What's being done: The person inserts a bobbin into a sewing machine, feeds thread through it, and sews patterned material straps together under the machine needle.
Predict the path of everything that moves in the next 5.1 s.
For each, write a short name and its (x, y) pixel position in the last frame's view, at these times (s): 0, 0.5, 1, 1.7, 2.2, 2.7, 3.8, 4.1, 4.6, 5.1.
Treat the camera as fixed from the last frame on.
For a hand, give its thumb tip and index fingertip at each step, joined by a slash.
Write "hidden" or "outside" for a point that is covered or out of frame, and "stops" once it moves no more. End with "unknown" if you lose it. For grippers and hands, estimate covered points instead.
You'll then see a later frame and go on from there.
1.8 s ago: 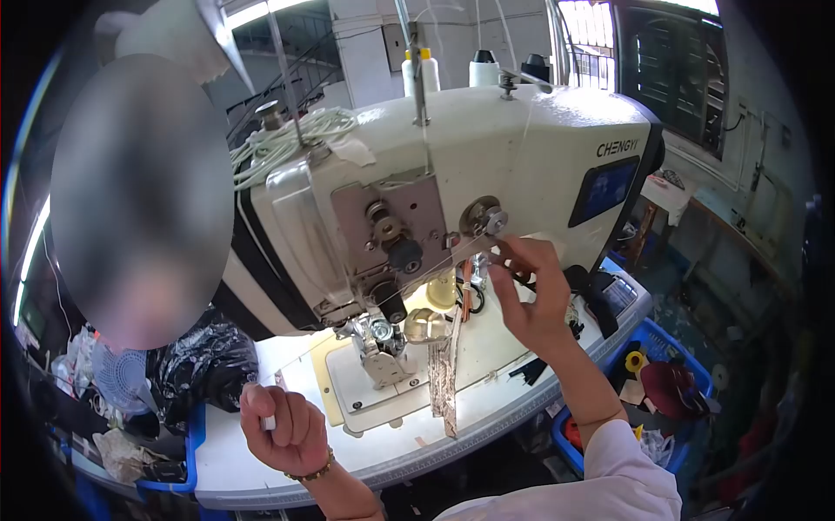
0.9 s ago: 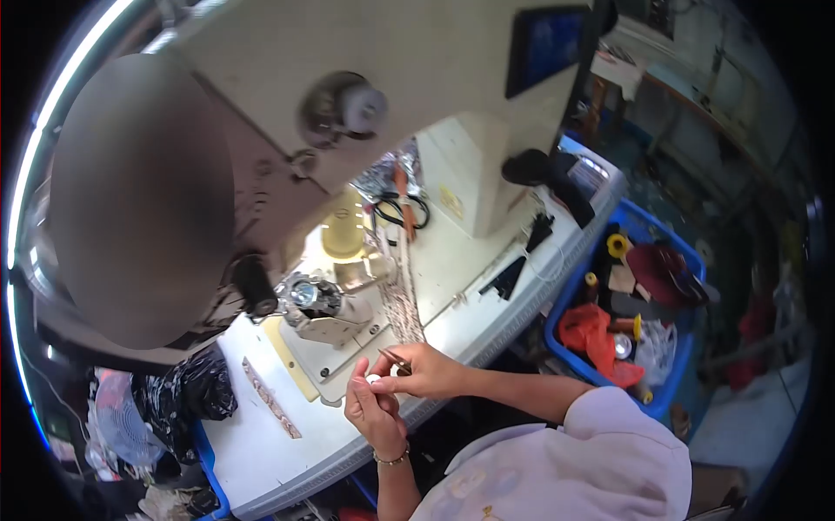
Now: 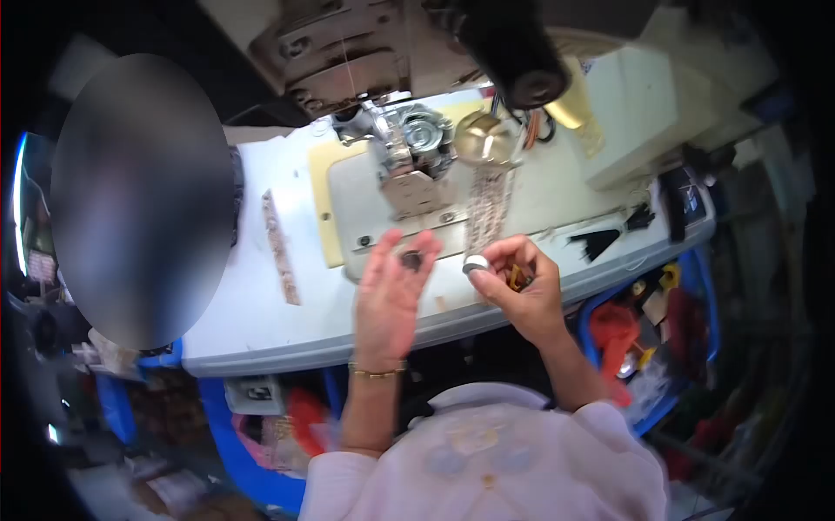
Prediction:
white thread bobbin: (475, 264) (444, 273) hidden hidden hidden hidden hidden hidden hidden hidden
metal bobbin case: (411, 259) (439, 271) (439, 288) (426, 272) (396, 302) (420, 284) (474, 151) (424, 132) stops
yellow-handled thread snips: (517, 275) (482, 275) (498, 280) (439, 339) (489, 254) (463, 343) (504, 156) (496, 188) (518, 208) (539, 227)
white sewing thread: hidden hidden hidden hidden (435, 269) hidden hidden hidden hidden (440, 196)
left hand: (380, 255)/(394, 232) (427, 265)/(438, 240) (423, 274)/(443, 273) (410, 269)/(415, 258) (391, 278)/(414, 296) (411, 268)/(427, 269) (439, 228)/(434, 221) (441, 229)/(437, 222) (431, 228)/(426, 219) (365, 200)/(365, 190)
right hand: (474, 277)/(483, 258) (441, 286)/(442, 265) (462, 281)/(461, 265) (442, 323)/(431, 319) (468, 274)/(466, 242) (467, 329)/(455, 301) (469, 102)/(472, 107) (436, 119)/(437, 127) (416, 124)/(428, 125) (495, 266)/(470, 250)

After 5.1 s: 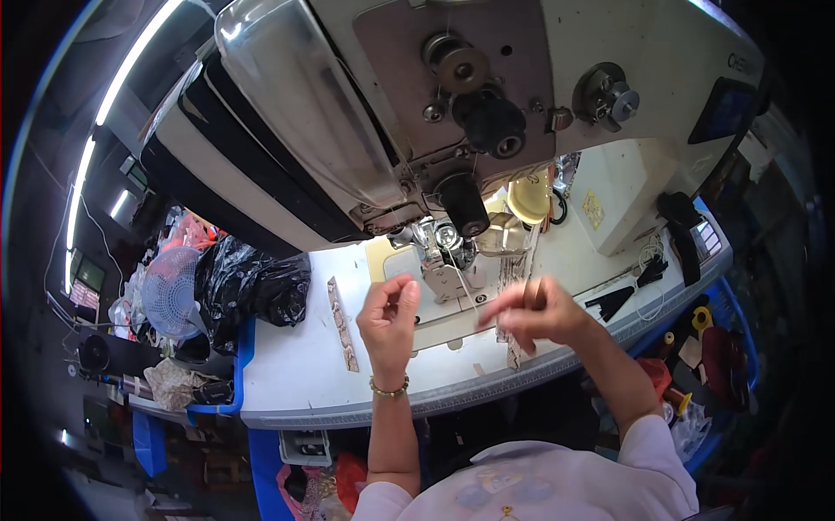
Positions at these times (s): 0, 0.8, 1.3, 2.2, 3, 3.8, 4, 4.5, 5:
yellow-handled thread snips: (532, 294) hidden hidden hidden hidden (487, 307) (503, 334) (506, 300) (480, 277)
white sewing thread: (461, 280) (414, 242) (414, 248) (413, 261) (447, 288) (436, 266) (437, 268) (439, 281) (437, 259)
left hand: (412, 286)/(411, 278) (409, 247)/(412, 249) (415, 261)/(411, 263) (414, 278)/(426, 278) (460, 325)/(462, 326) (440, 305)/(438, 286) (444, 297)/(446, 283) (446, 316)/(447, 310) (337, 316)/(330, 314)
right hand: (501, 325)/(484, 316) (507, 309)/(486, 291) unknown

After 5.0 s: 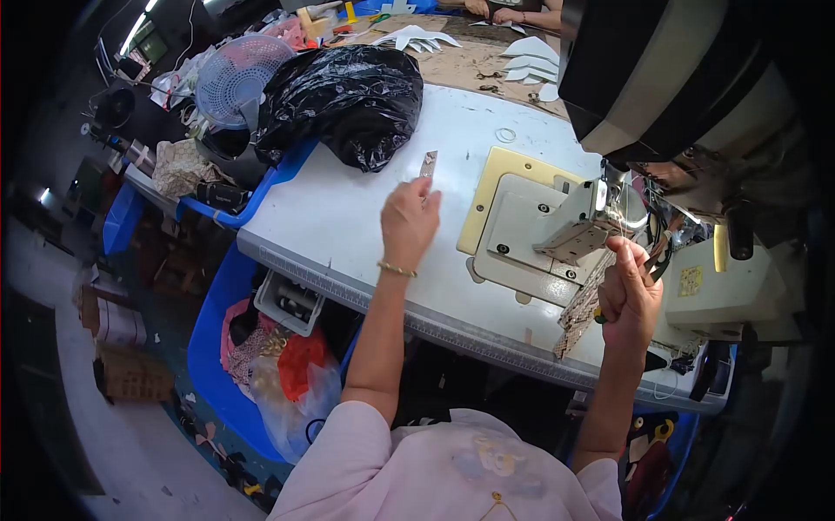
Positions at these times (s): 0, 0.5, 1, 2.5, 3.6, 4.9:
yellow-handled thread snips: (639, 271) (657, 269) (662, 273) (619, 267) (663, 290) (620, 265)
snakeskin-patterned strap: (421, 186) (433, 189) (567, 259) (560, 253) (536, 186) (571, 255)
white sewing thread: (613, 224) (618, 222) (629, 217) hidden hidden hidden
left hand: (436, 194)/(426, 186) (429, 201)/(422, 194) (593, 231)/(599, 201) (606, 230)/(612, 179) (594, 214)/(595, 196) (597, 225)/(596, 241)
right hand: (627, 246)/(611, 241) (633, 245)/(620, 238) (642, 245)/(636, 237) (619, 262)/(633, 210) (659, 262)/(666, 252) (621, 256)/(627, 216)

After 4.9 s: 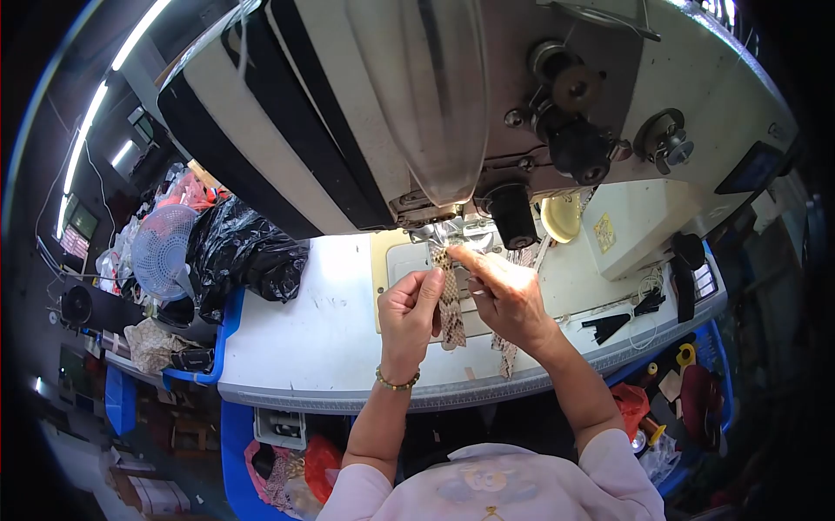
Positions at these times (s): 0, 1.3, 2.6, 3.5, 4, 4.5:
yellow-handled thread snips: (478, 289) (475, 294) (412, 324) (396, 314) (424, 329) (552, 249)
snakeskin-patterned strap: (449, 297) (441, 256) (349, 300) (375, 298) (383, 302) (398, 292)
left hand: (435, 271)/(448, 282) (428, 247)/(432, 269) (339, 301)/(348, 289) (367, 322)/(367, 302) (379, 308)/(381, 294) (403, 326)/(393, 296)
right hand: (482, 278)/(455, 249) (481, 286)/(457, 245) (409, 333)/(406, 306) (403, 322)/(397, 301) (408, 335)/(408, 321) (534, 259)/(545, 253)

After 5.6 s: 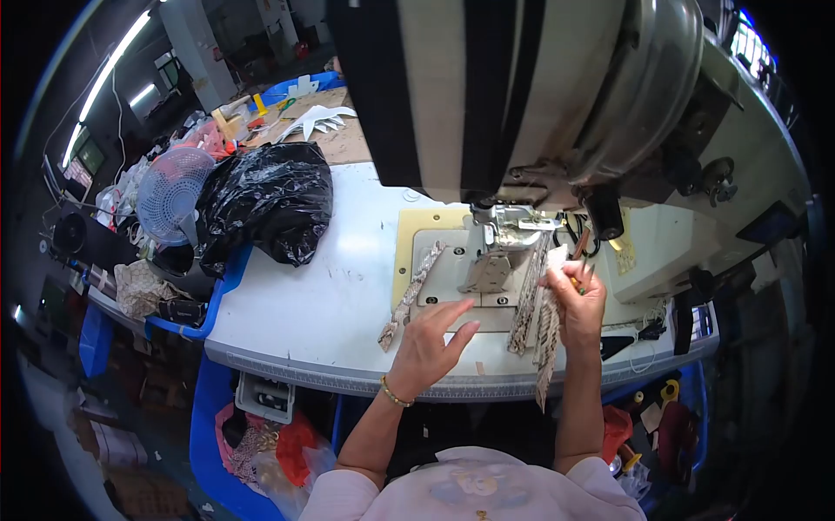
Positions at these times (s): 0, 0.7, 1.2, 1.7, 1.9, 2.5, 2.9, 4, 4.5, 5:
yellow-handled thread snips: (579, 276) (520, 298) (512, 286) (519, 283) (518, 284) (517, 286) (517, 287) (516, 290) (514, 292) (513, 296)
snakeskin-patterned strap: (549, 326) (492, 326) (499, 310) (510, 317) (503, 316) (495, 287) (495, 259) (477, 220) (453, 216) (449, 216)
left hand: (475, 325)/(470, 300) (485, 253)/(479, 243) (491, 240)/(486, 236) (507, 300)/(505, 314) (501, 293)/(501, 308) (492, 294)/(497, 307) (493, 295)/(497, 309) (456, 209)/(463, 225) (465, 222)/(470, 224) (465, 210)/(470, 209)
right hand: (553, 274)/(555, 271) (512, 273)/(514, 250) (518, 277)/(511, 234) (521, 280)/(515, 232) (519, 279)/(515, 231) (520, 280)/(514, 231) (522, 280)/(514, 232) (520, 285)/(512, 235) stops

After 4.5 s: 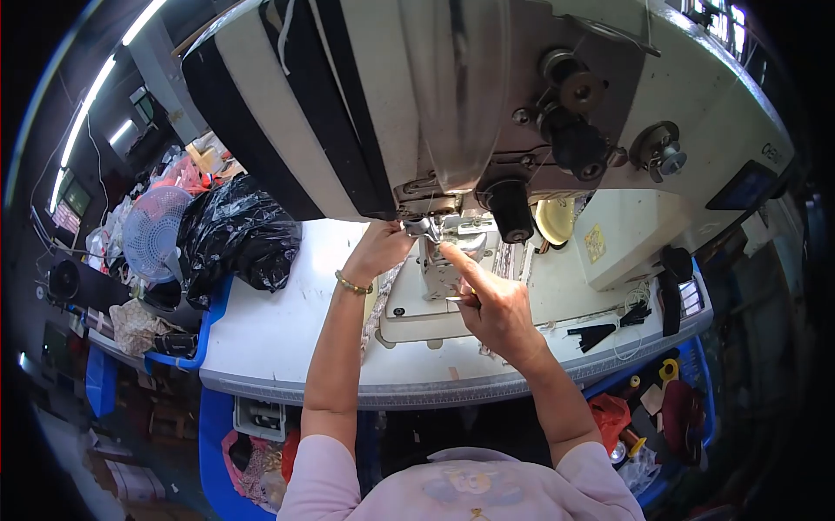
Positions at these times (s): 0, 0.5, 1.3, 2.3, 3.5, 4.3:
snakeskin-patterned strap: (403, 228) (396, 229) (434, 304) (442, 299) (433, 258) hidden
left hand: (415, 232)/(422, 233) (410, 222)/(417, 220) (425, 241)/(430, 250) (429, 266)/(436, 291) (427, 257)/(433, 281) (391, 208)/(392, 203)

